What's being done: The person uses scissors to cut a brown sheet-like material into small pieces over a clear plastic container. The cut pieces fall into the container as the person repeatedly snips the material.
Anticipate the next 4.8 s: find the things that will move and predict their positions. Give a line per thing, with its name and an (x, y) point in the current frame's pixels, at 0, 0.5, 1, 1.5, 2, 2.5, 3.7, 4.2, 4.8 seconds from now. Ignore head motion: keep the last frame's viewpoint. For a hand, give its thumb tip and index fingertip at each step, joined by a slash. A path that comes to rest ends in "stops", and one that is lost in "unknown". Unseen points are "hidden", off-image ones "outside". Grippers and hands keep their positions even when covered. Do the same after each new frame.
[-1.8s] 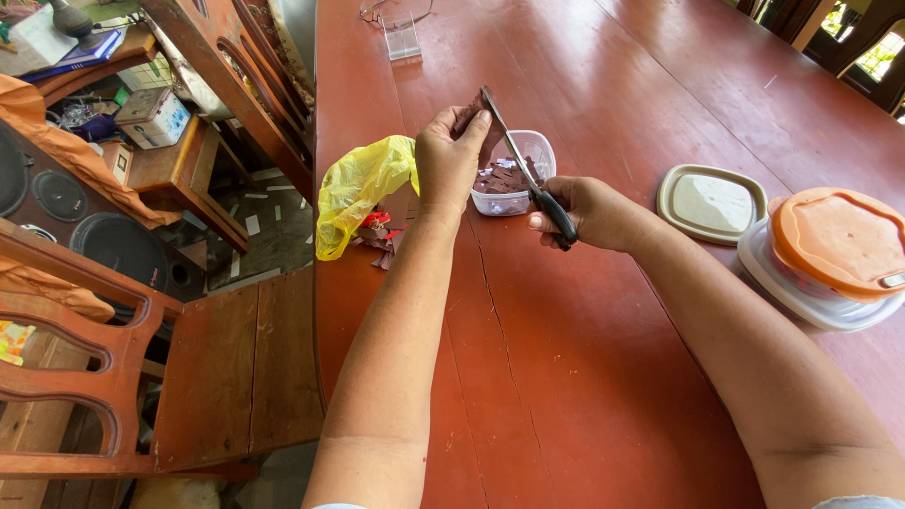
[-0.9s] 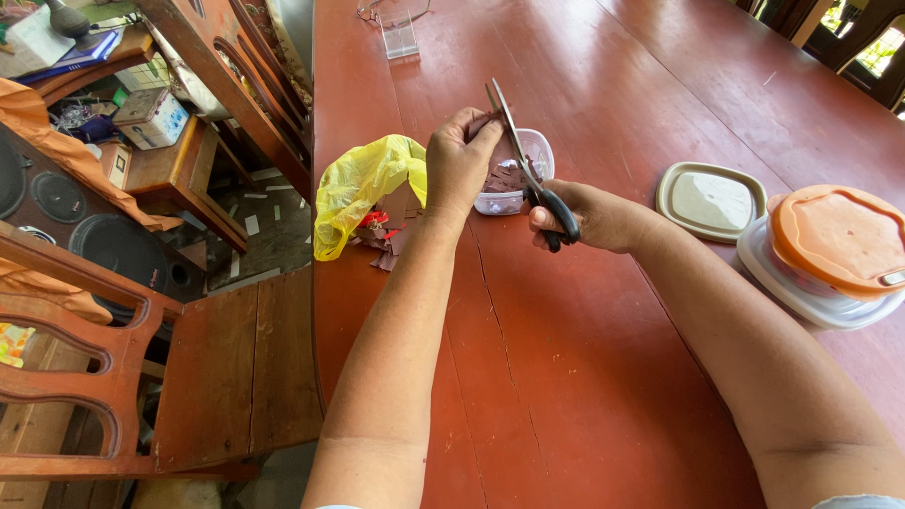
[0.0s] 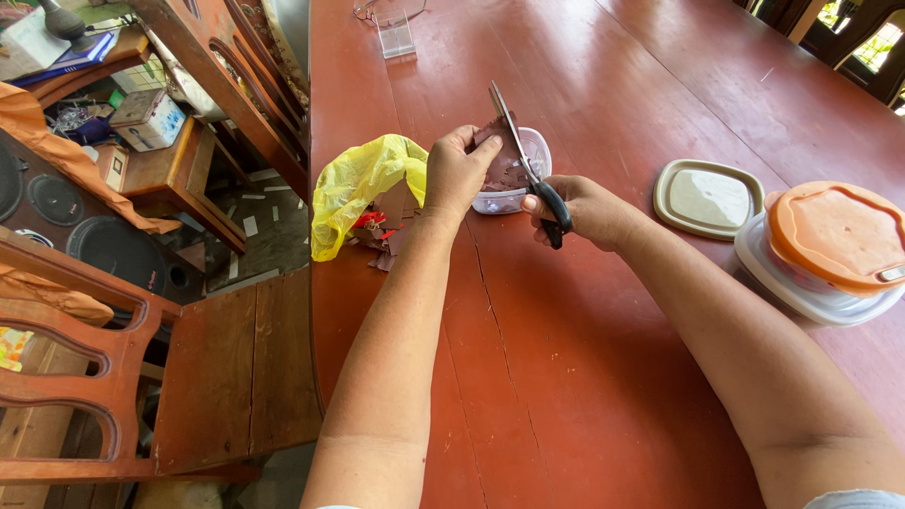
black-handled scissors: (526, 167) (527, 168) (508, 191) (512, 183) (511, 184) (512, 186) (540, 162) (532, 157) (532, 157)
brown sheet piece: (498, 141) (479, 134) (461, 121) (472, 128) (469, 130) (444, 122) (478, 130) (486, 137) (487, 138)
left hand: (497, 136)/(497, 144) (475, 130)/(477, 138) (466, 119)/(467, 133) (480, 126)/(478, 137) (472, 125)/(472, 139) (445, 123)/(449, 126) (477, 131)/(481, 134) (491, 135)/(494, 136) (491, 131)/(498, 136)
right hand: (523, 201)/(530, 211) (524, 208)/(535, 213) (516, 226)/(519, 240) (513, 207)/(511, 225) (509, 219)/(519, 228) (517, 215)/(523, 229) (542, 226)/(578, 189) (536, 218)/(567, 193) (529, 218)/(570, 186)

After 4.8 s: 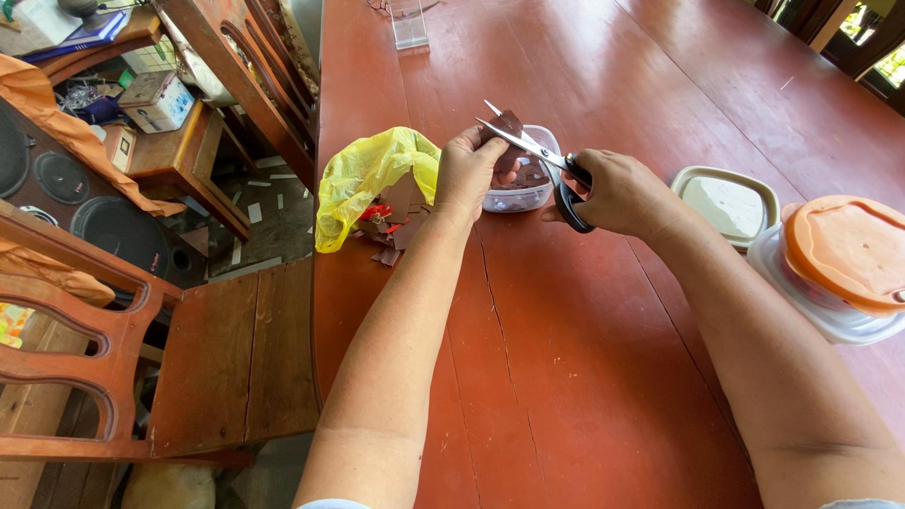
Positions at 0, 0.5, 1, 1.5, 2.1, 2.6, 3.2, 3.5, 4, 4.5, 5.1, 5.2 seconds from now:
black-handled scissors: (547, 157) (546, 157) (551, 157) (561, 161) (575, 153) (556, 158) (550, 160) (553, 159) (557, 164) (566, 166) (554, 168) (552, 167)
brown sheet piece: (502, 136) (501, 134) (506, 139) (493, 159) (488, 148) (489, 131) (502, 131) (499, 130) (498, 137) (483, 134) (488, 125) (496, 128)
left hand: (507, 130)/(513, 135) (505, 132)/(511, 135) (495, 136)/(498, 138) (483, 161)/(486, 163) (486, 148)/(488, 149) (486, 134)/(489, 133) (497, 133)/(502, 131) (493, 130)/(499, 130) (489, 130)/(497, 133) (483, 145)/(489, 133) (488, 142)/(484, 131) (494, 143)/(488, 131)
right hand: (542, 218)/(584, 188) (549, 218)/(586, 189) (560, 215)/(589, 189) (571, 216)/(600, 198) (597, 206)/(625, 154) (564, 213)/(597, 189) (550, 221)/(588, 194) (561, 211)/(587, 188) (563, 218)/(592, 199) (567, 219)/(601, 210) (572, 210)/(594, 201) (566, 214)/(591, 199)

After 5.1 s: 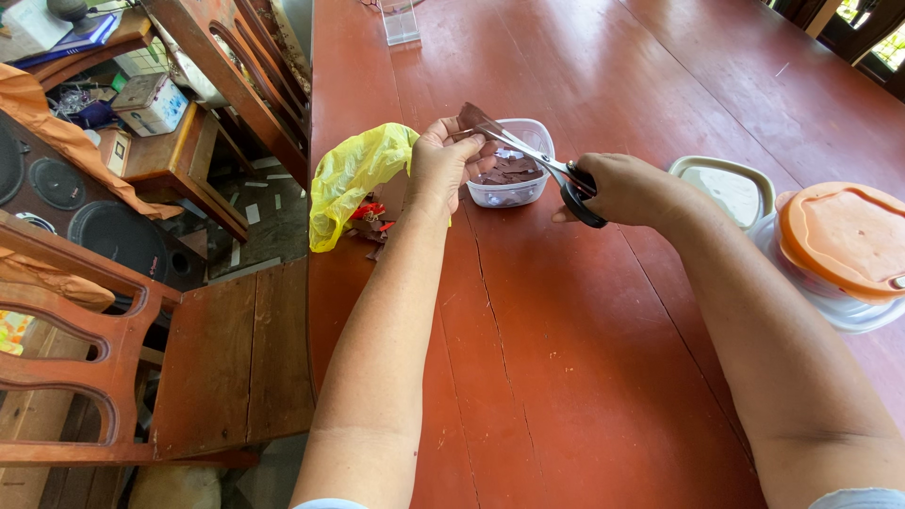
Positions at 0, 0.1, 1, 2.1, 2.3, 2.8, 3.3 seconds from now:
brown sheet piece: (478, 120) (487, 122) (487, 122) (491, 123) (501, 127) (500, 126) (487, 130)
left hand: (479, 137)/(474, 126) (485, 138)/(479, 126) (489, 134)/(476, 115) (486, 127)/(491, 133) stops
right hand: (565, 203)/(587, 194) (559, 207)/(584, 192) (544, 224)/(576, 204) (561, 213)/(581, 204) (553, 213)/(578, 198) (545, 221)/(575, 200) (542, 221)/(572, 207)

